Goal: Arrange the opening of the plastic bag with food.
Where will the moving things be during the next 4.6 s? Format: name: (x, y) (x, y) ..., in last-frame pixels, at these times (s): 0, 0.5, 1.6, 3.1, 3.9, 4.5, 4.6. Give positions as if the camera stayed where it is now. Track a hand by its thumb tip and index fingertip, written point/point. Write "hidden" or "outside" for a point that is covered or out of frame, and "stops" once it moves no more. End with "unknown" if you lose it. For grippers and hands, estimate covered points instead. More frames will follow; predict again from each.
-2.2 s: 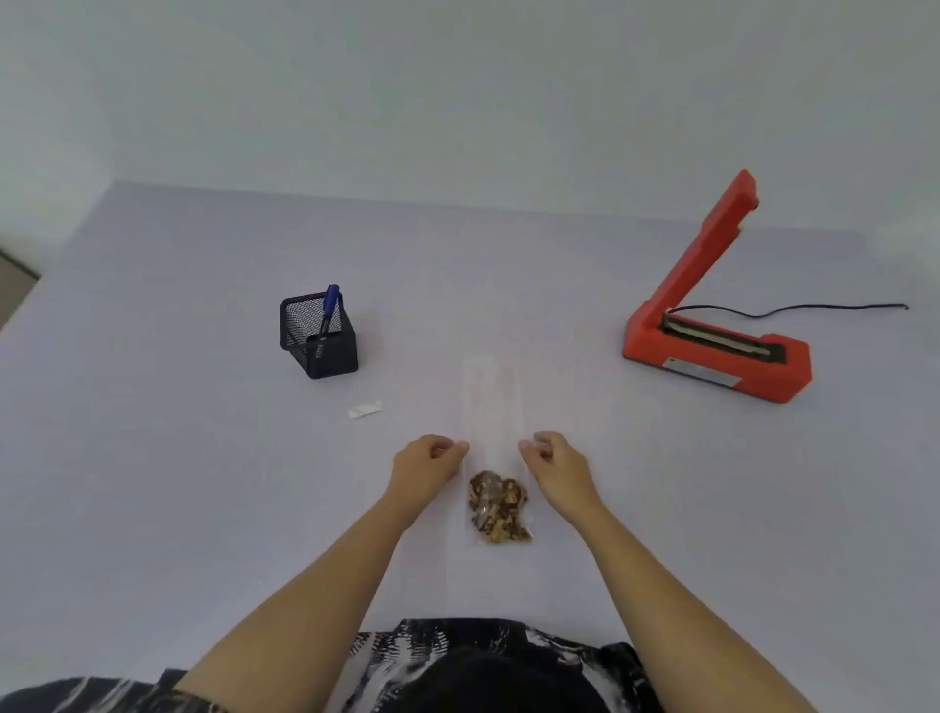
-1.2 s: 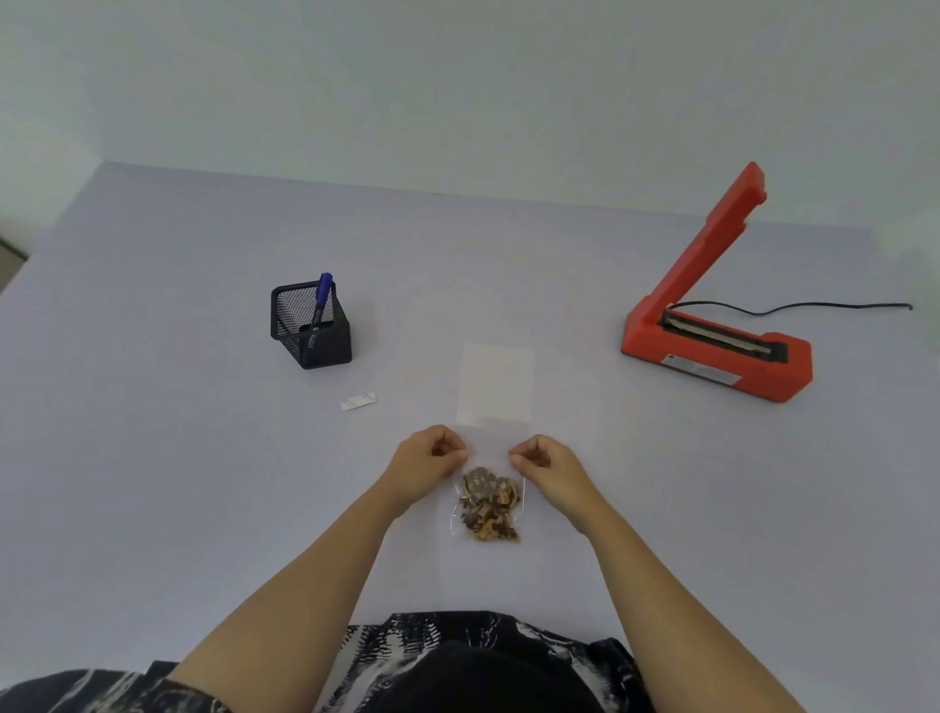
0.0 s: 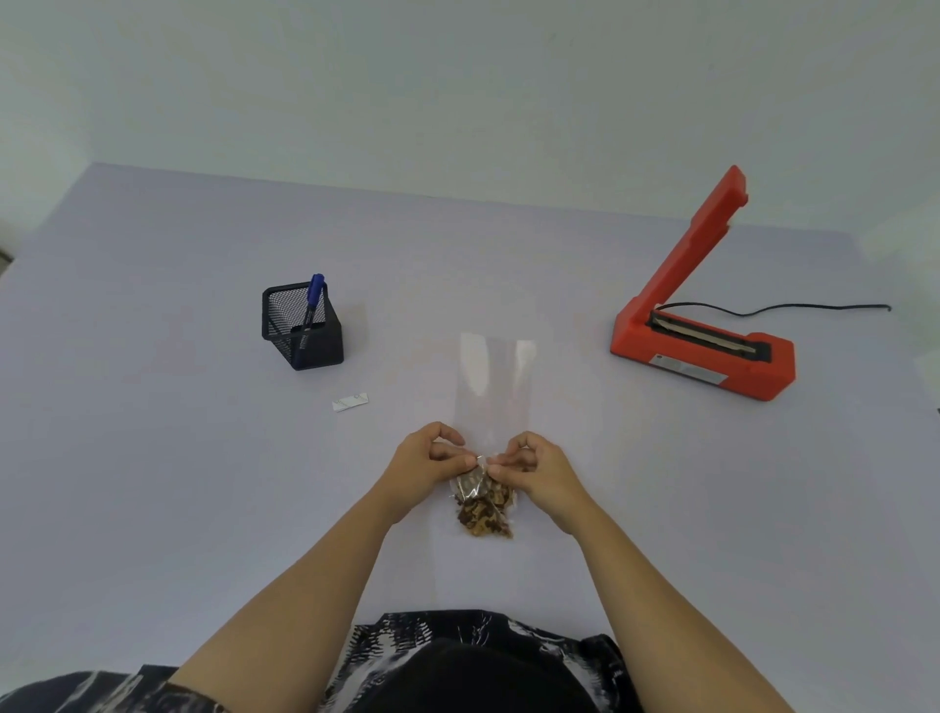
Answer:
clear plastic bag with food: (486, 453) (490, 457) (488, 455) (483, 465) stops
left hand: (477, 461)/(465, 449) (462, 505)/(462, 497) (475, 474)/(471, 482) (475, 472)/(474, 470) (467, 474)/(466, 470) (465, 473)/(445, 431) (466, 472)/(447, 439)

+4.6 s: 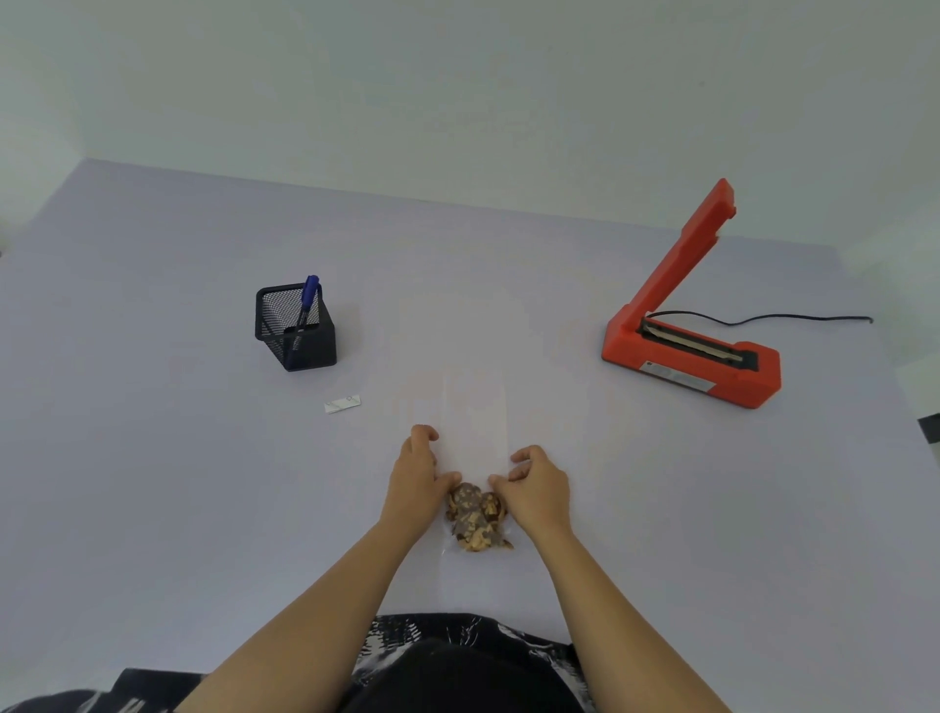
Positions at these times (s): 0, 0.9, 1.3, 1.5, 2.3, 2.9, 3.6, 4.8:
left hand: (455, 475)/(437, 441) (450, 471)/(456, 469) (449, 467)/(455, 464) (450, 464)/(461, 462) (454, 468)/(464, 433) (463, 468)/(472, 466) (468, 475)/(468, 402) (469, 472)/(475, 403)
right hand: (491, 477)/(511, 460) (519, 460)/(509, 451) (486, 475)/(483, 469) (488, 475)/(483, 469) (497, 466)/(496, 454) (495, 461)/(495, 452) (495, 463)/(490, 416) (494, 458)/(488, 407)

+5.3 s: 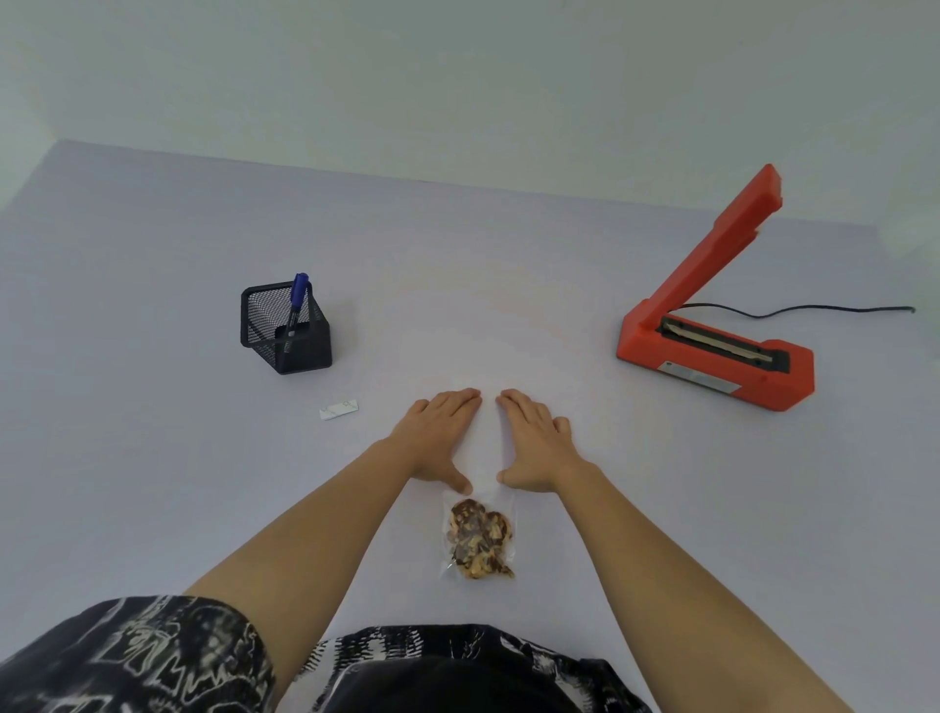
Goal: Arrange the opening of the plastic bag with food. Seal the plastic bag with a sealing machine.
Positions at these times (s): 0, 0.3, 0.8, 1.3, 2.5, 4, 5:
clear plastic bag with food: (482, 484) (482, 482) (483, 485) (484, 484) (490, 473) (489, 479) (558, 473)
left hand: (473, 484)/(479, 388) (474, 484)/(478, 390) (473, 487)/(474, 456) (475, 488)/(479, 404) (547, 351)/(558, 325) (468, 415)/(446, 397) (556, 436)/(559, 441)
right hand: (502, 472)/(501, 391) (500, 471)/(507, 385) (507, 472)/(488, 448) (500, 471)/(496, 406) (712, 377)/(735, 372) (585, 489)/(585, 467) (608, 472)/(603, 472)

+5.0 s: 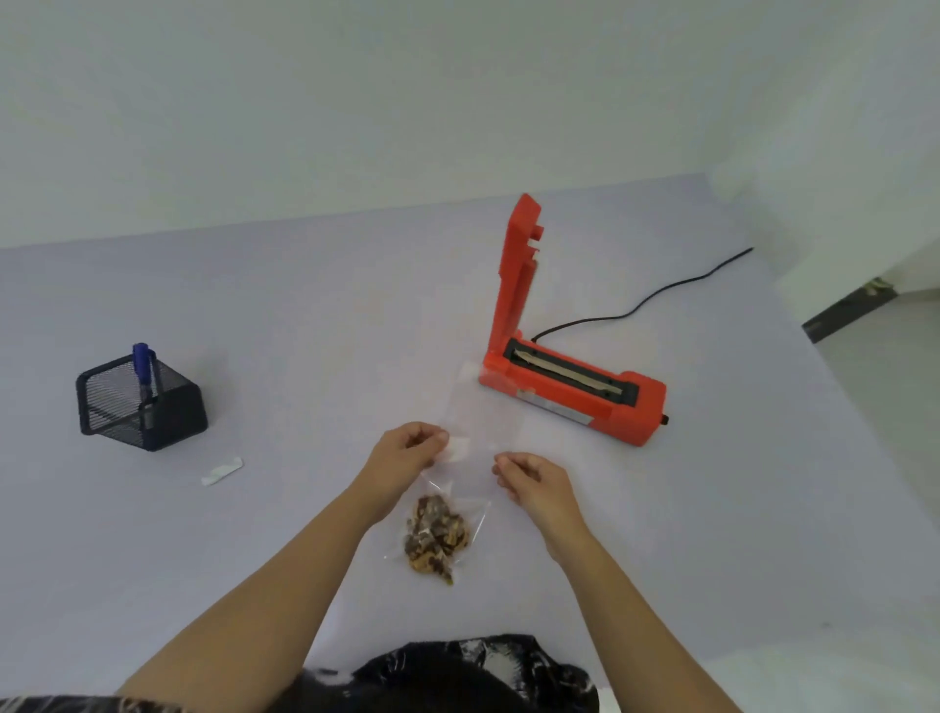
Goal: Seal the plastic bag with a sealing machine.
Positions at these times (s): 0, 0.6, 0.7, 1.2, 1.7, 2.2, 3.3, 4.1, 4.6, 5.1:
clear plastic bag with food: (458, 473) (544, 468) stops
left hand: (449, 438)/(454, 442) (528, 420)/(533, 440) (524, 419)/(531, 439) (529, 416)/(538, 434) (530, 417)/(536, 439) stops
right hand: (505, 460)/(500, 461) (589, 453)/(585, 454) (588, 452)/(584, 456) (636, 397)/(631, 397) (576, 223)/(556, 179) (544, 251)/(546, 219) (666, 377)/(656, 351) (661, 384)/(645, 361) stops

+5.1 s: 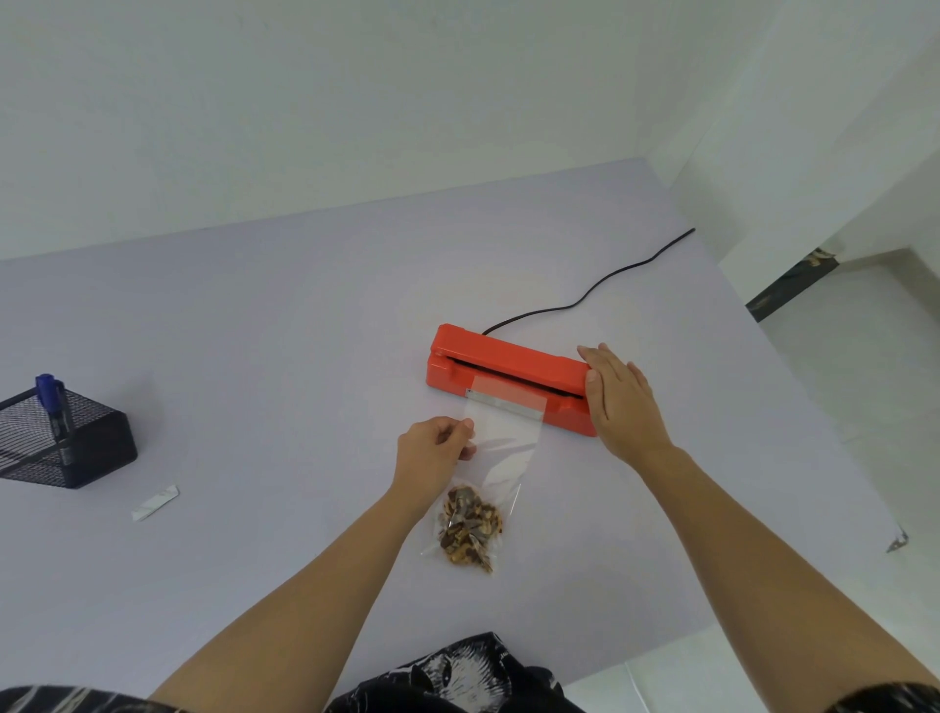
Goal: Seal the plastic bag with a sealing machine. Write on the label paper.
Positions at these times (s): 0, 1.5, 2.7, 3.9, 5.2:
clear plastic bag with food: (491, 469) (482, 468) (504, 449) (329, 528) (291, 551)
left hand: (466, 419)/(472, 438) (479, 401)/(478, 408) (489, 377)/(493, 378) (295, 437)/(297, 449) outside/(23, 474)
right hand: (596, 373)/(582, 350) (559, 395)/(593, 341) (561, 417)/(602, 347) (370, 571)/(371, 565) (39, 383)/(64, 362)

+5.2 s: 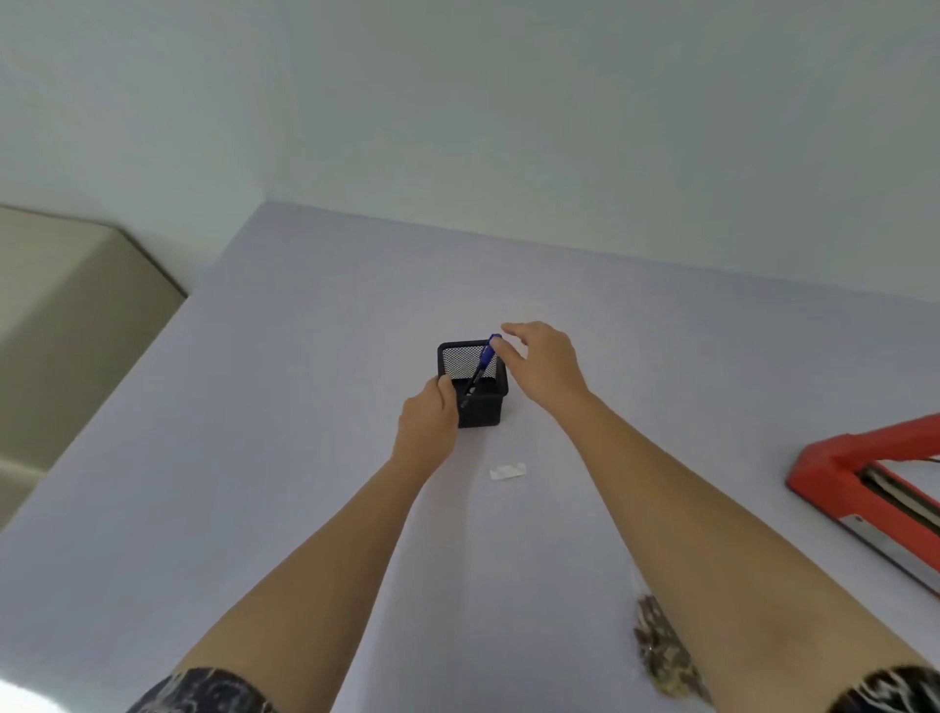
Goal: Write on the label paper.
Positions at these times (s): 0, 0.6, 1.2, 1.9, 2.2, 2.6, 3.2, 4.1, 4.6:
blue marker pen: (479, 369) (527, 312) (663, 327) (632, 402) (592, 425) (621, 422) (605, 498) (555, 469) (555, 479)
small blue marker cap: hidden (489, 367) (588, 393) (503, 459) (474, 482) (443, 505) (404, 497) stops
left hand: (442, 385)/(447, 403) (443, 329)/(447, 324) (605, 389)/(593, 412) (579, 453)/(610, 497) (535, 497)/(540, 530) (445, 506)/(440, 503) (416, 496)/(400, 476) (495, 491)/(497, 474) (498, 486)/(496, 472)
right hand: (497, 340)/(502, 328) (558, 255)/(553, 253) (641, 269)/(632, 338) (616, 376)/(613, 414) (596, 403)/(583, 434) (614, 389)/(595, 433) (552, 457)/(569, 486) (523, 448)/(529, 478) (518, 447)/(521, 473)

